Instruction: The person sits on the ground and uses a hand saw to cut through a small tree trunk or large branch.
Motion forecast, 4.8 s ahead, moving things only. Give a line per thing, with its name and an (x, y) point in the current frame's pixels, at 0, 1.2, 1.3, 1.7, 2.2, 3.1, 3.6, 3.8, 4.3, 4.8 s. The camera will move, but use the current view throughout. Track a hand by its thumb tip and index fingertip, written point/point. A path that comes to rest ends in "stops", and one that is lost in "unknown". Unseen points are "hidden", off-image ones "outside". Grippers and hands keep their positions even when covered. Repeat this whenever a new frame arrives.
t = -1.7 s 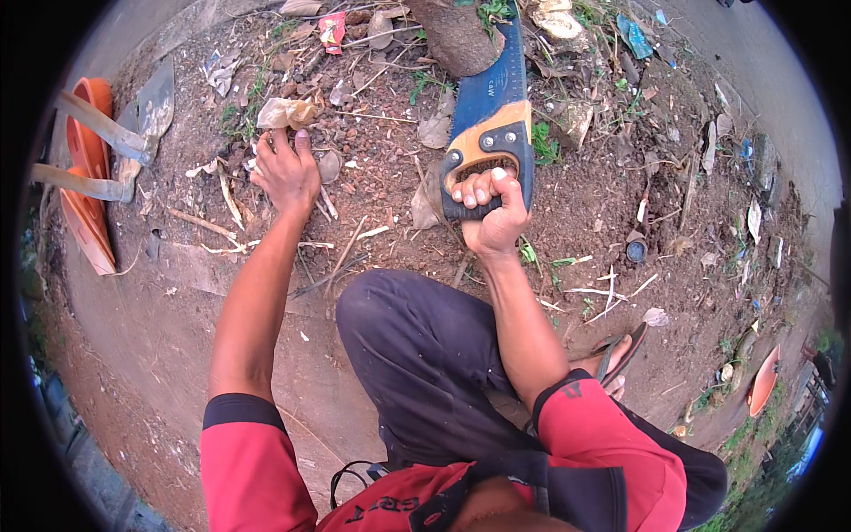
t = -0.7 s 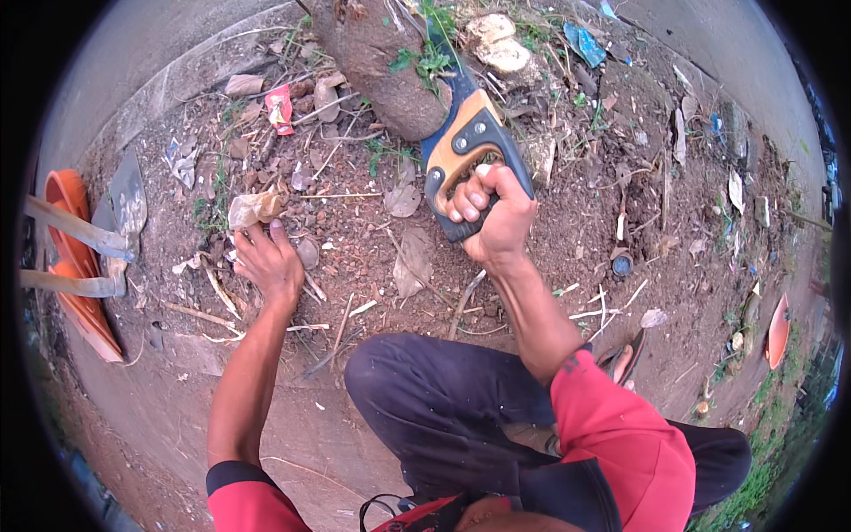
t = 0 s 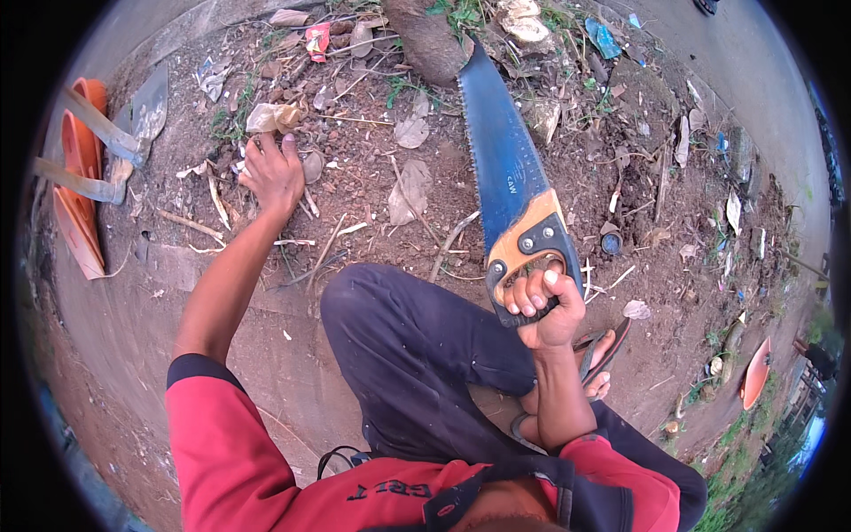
blue hand saw with orange and black handle: (513, 189) (487, 131) (474, 106) (463, 117) (499, 167) (506, 194) (454, 109) (474, 131) (480, 98) (499, 93)
left hand: (287, 132)/(268, 130) (293, 129)/(270, 121) (297, 126)/(274, 120) (279, 134)/(260, 129) (298, 137)/(278, 130) (290, 143)/(271, 136) (283, 139)/(265, 133) (279, 149)/(260, 144) (288, 139)/(268, 135) (265, 147)/(238, 141)
right hand: (552, 270)/(550, 284) (528, 228)/(526, 246) (495, 158)/(488, 178) (470, 182)/(468, 203) (527, 225)/(527, 245) (545, 282)/(545, 299) (465, 159)/(455, 178) (495, 197)/(494, 220) (485, 152)/(483, 171) (507, 143)/(506, 169)

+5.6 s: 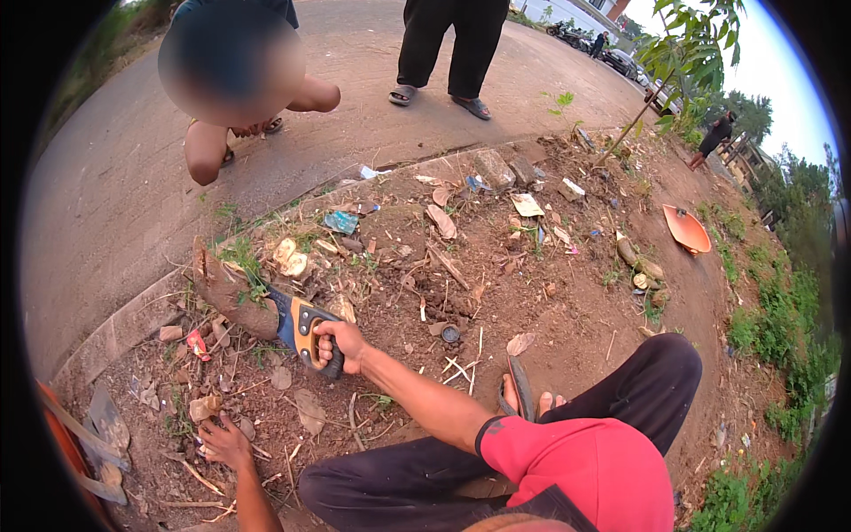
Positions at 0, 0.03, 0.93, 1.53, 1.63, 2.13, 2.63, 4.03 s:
blue hand saw with orange and black handle: (300, 323) (296, 315) (283, 358) (299, 372) (322, 390) (280, 349) (287, 362) (318, 360)
right hand: (311, 328)/(321, 335) (311, 323)/(321, 330) (306, 372)/(312, 384) (333, 388)/(343, 399) (363, 408)/(374, 420) (311, 366)/(320, 378) (318, 380)/(328, 390) (349, 377)/(353, 386)

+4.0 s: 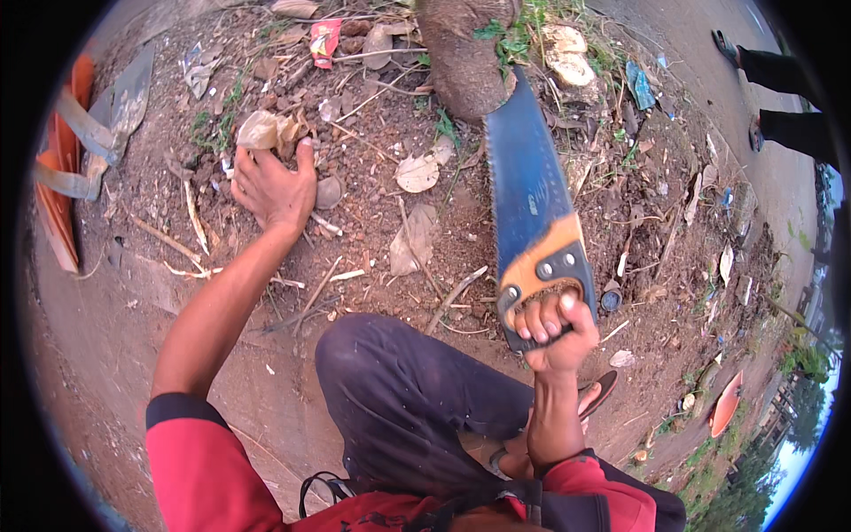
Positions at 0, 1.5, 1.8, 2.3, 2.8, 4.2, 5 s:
blue hand saw with orange and black handle: (535, 213) (499, 178) (527, 205) (526, 295) (471, 154) (488, 287) (461, 169)
left hand: (299, 148)/(251, 138) (282, 158)/(237, 150) (290, 160)/(245, 151) (289, 167)/(248, 159) (285, 158)/(245, 152) (274, 170)/(238, 160) (284, 159)/(249, 151)
right hand: (562, 287)/(555, 305) (520, 213)/(522, 238) (559, 265)/(559, 290) (556, 376)/(553, 389) (501, 204)/(491, 230) (511, 347)/(505, 371) (459, 229)/(450, 250)

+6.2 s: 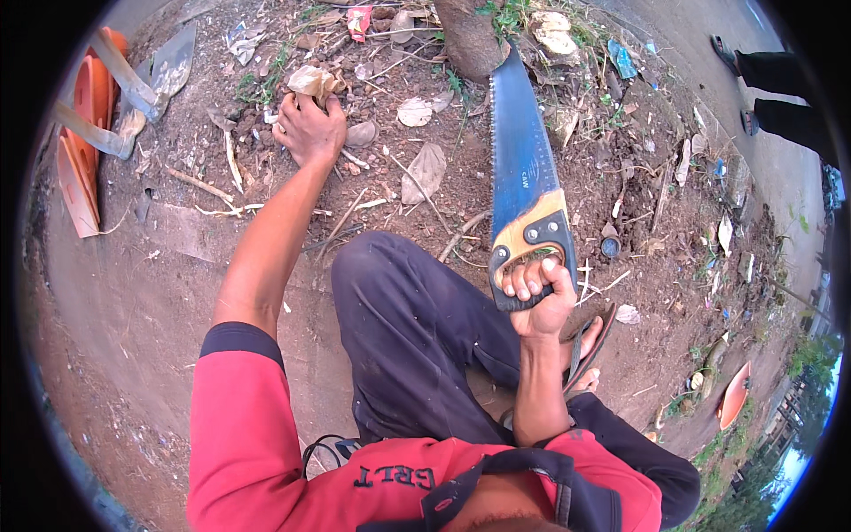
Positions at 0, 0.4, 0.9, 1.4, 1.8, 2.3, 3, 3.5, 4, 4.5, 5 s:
blue hand saw with orange and black handle: (527, 184) (504, 96) (529, 100) (517, 89) (551, 136) (637, 164) (561, 351) (723, 438) (691, 386) (642, 379) (639, 383)
left hand: (333, 97)/(304, 90) (349, 81)/(320, 70) (330, 86)/(303, 79) (342, 90)/(313, 79) (281, 133)/(273, 128) (250, 374)/(224, 378) (225, 362)/(211, 376) unknown
right hand: (549, 244)/(546, 267) (515, 166)/(506, 182) (541, 145)/(542, 162) (541, 161)/(539, 180) (564, 182)/(561, 199) (625, 190)/(621, 208) (611, 411)/(603, 427) (707, 488)/(713, 491) (684, 440)/(688, 437) (639, 426)/(637, 429) (627, 436)/(620, 436)

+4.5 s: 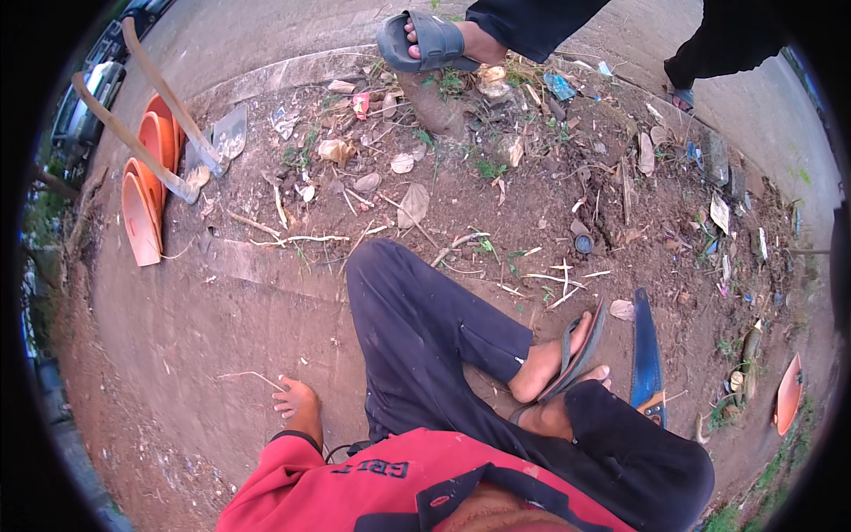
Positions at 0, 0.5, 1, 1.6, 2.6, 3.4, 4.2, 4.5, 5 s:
blue hand saw with orange and black handle: (648, 366) (644, 369) (652, 357) (689, 319) (662, 344) (396, 184) (337, 99) (320, 85) (349, 118)
right hand: (655, 416)/(654, 421) (642, 429)/(636, 431) (653, 426)/(643, 428) (722, 363)/(724, 356) (682, 406)/(698, 400) (422, 203)/(420, 211) (332, 78)/(349, 68) (313, 60)/(331, 52) (353, 111)/(365, 112)

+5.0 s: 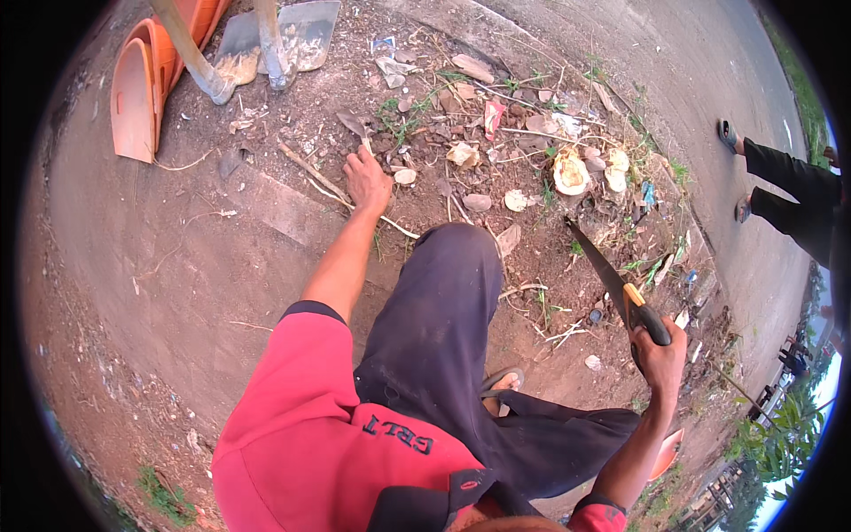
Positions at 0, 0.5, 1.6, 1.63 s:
blue hand saw with orange and black handle: (620, 290) (634, 310) (678, 427) (684, 422)
left hand: (377, 171)/(364, 153) (510, 191)/(519, 145) (592, 478)/(616, 428) (573, 477)/(599, 430)
right hand: (644, 329)/(647, 334) (644, 352)/(646, 357) (660, 454)/(668, 450) (662, 449)/(669, 448)

